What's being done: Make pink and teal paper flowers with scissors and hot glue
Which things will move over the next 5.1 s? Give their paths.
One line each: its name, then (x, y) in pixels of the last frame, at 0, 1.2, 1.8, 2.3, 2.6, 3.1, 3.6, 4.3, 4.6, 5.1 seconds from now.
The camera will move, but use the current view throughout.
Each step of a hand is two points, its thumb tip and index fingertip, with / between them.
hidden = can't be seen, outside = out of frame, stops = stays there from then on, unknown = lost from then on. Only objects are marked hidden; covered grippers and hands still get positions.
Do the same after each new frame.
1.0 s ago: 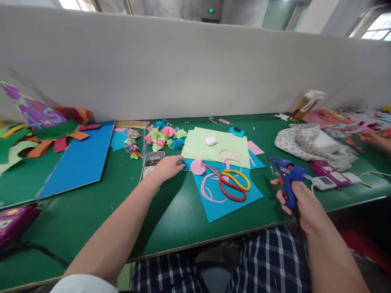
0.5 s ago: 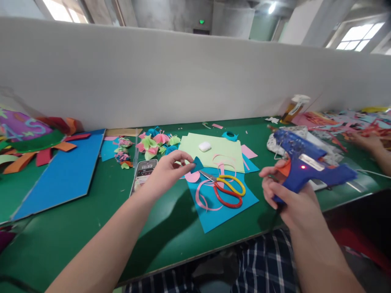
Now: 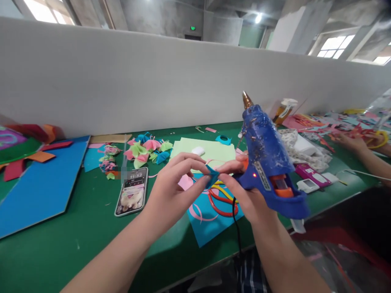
blue hot glue gun: (269, 163) (264, 161) (269, 158) (284, 160) (274, 171) (269, 173) stops
folded teal paper petal: (211, 176) (215, 177) (215, 176) (190, 157) (175, 159) (180, 161) (181, 162) (182, 161) stops
left hand: (207, 177)/(210, 176) (211, 183)/(216, 180) (209, 180)/(214, 178) (180, 159)/(185, 155) (167, 161)/(172, 154) (170, 163)/(176, 158) (170, 163)/(178, 158) (173, 163)/(179, 156) (174, 162)/(178, 155) (174, 162)/(181, 157)
right hand: (224, 172)/(222, 173) (223, 170)/(227, 173) (224, 171)/(227, 166) (307, 184)/(254, 172) (302, 193)/(250, 187) (292, 196)/(244, 150) (295, 195)/(244, 150) (296, 193)/(243, 153) (294, 192)/(244, 164) (296, 193)/(251, 193)

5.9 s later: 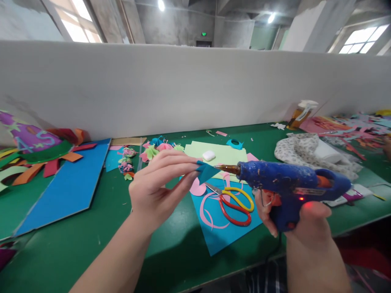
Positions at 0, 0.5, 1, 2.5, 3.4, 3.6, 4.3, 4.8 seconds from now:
right hand: (328, 211)/(268, 208) (329, 209)/(264, 191) (332, 215)/(266, 206) (330, 208)/(267, 202) (324, 207)/(267, 202) (326, 209)/(270, 200) stops

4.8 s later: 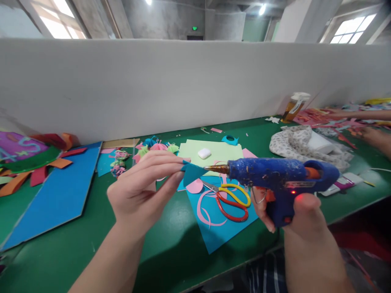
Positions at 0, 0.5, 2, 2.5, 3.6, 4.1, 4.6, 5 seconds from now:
blue hot glue gun: (281, 178) (283, 178) (281, 179) (281, 178) (280, 179) (279, 178) (288, 178) (279, 169)
folded teal paper petal: (192, 173) (189, 172) (196, 175) (200, 177) (194, 175) (187, 174) (181, 184) (185, 193)
left hand: (182, 173)/(188, 169) (181, 171)/(185, 169) (185, 175)/(192, 170) (188, 177)/(198, 175) (185, 174)/(192, 170) (179, 171)/(183, 169) (170, 185)/(175, 186) (170, 190)/(177, 193)
right hand: (319, 202)/(259, 195) (316, 201)/(264, 194) (327, 202)/(259, 199) (326, 201)/(260, 203) (318, 199)/(254, 186) (308, 201)/(251, 161) (319, 198)/(262, 196) (280, 179)/(257, 180)

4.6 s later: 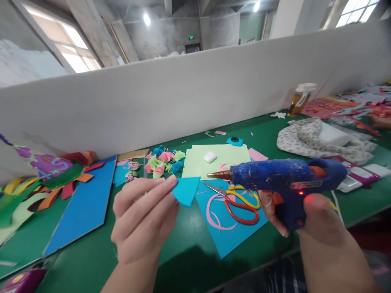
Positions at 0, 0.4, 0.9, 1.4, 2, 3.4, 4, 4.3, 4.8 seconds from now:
blue hot glue gun: (286, 179) (280, 170) (270, 176) (270, 182) stops
folded teal paper petal: (186, 190) (191, 199) (188, 185) (195, 190) (199, 192) (204, 197) (203, 198) (203, 197) (199, 196)
folded pink paper petal: (227, 171) (227, 171) (227, 171) (222, 175) (213, 177) (199, 190) stops
left hand: (177, 192)/(180, 193) (177, 197)/(183, 200) (182, 191)/(185, 187) (190, 195)/(193, 193) (193, 197)/(196, 196) (198, 201)/(201, 200) (198, 202)/(199, 202) (199, 200)/(200, 199) (197, 198)/(198, 197)
right hand: (315, 198)/(263, 198) (281, 180)/(261, 182) (271, 182)/(278, 178) (225, 174)/(223, 166) (223, 171)/(221, 157) (215, 187)/(218, 192) (215, 187)/(217, 190) (214, 186)/(217, 193) (211, 193)/(212, 195)

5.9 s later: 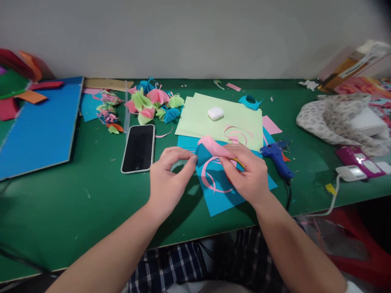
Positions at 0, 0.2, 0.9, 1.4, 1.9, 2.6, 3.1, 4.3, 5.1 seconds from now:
folded pink paper petal: (213, 147) (212, 147) (210, 149) (213, 153) (214, 155) (209, 154) (207, 156) (204, 155) (208, 155)
left hand: (195, 158)/(197, 160) (195, 158)/(196, 160) (196, 159)/(197, 160) (196, 160)/(198, 165) (199, 162)/(200, 167) (203, 162)/(201, 164) (200, 161)/(197, 171) (200, 161)/(199, 168) (203, 165)/(203, 164)
right hand: (223, 159)/(215, 153) (223, 160)/(214, 154) (222, 161)/(214, 155) (218, 164)/(215, 153) (216, 163)/(212, 148) (214, 162)/(206, 150) (210, 166)/(200, 154) (209, 166)/(199, 153) (211, 163)/(204, 152)

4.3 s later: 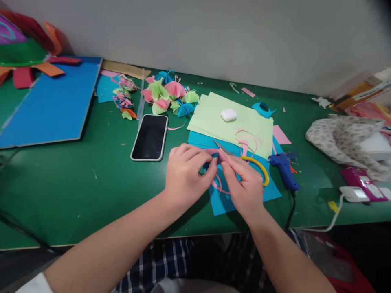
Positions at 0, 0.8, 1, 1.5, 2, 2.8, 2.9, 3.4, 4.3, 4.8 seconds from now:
left hand: (215, 158)/(212, 165) (218, 163)/(217, 162) (218, 160)/(220, 156) (219, 159)/(220, 158) (219, 160)/(221, 158) (219, 162)/(221, 159) (219, 161)/(221, 159) (219, 162)/(222, 158) (219, 165)/(223, 162) (220, 159)/(219, 150)
right hand: (224, 165)/(216, 151) (226, 163)/(221, 150) (224, 164)/(221, 152) (225, 164)/(221, 151) (224, 164)/(221, 152) (225, 164)/(220, 153) (225, 164)/(219, 153) (227, 163)/(222, 151) (231, 162)/(223, 158) (227, 162)/(218, 154)

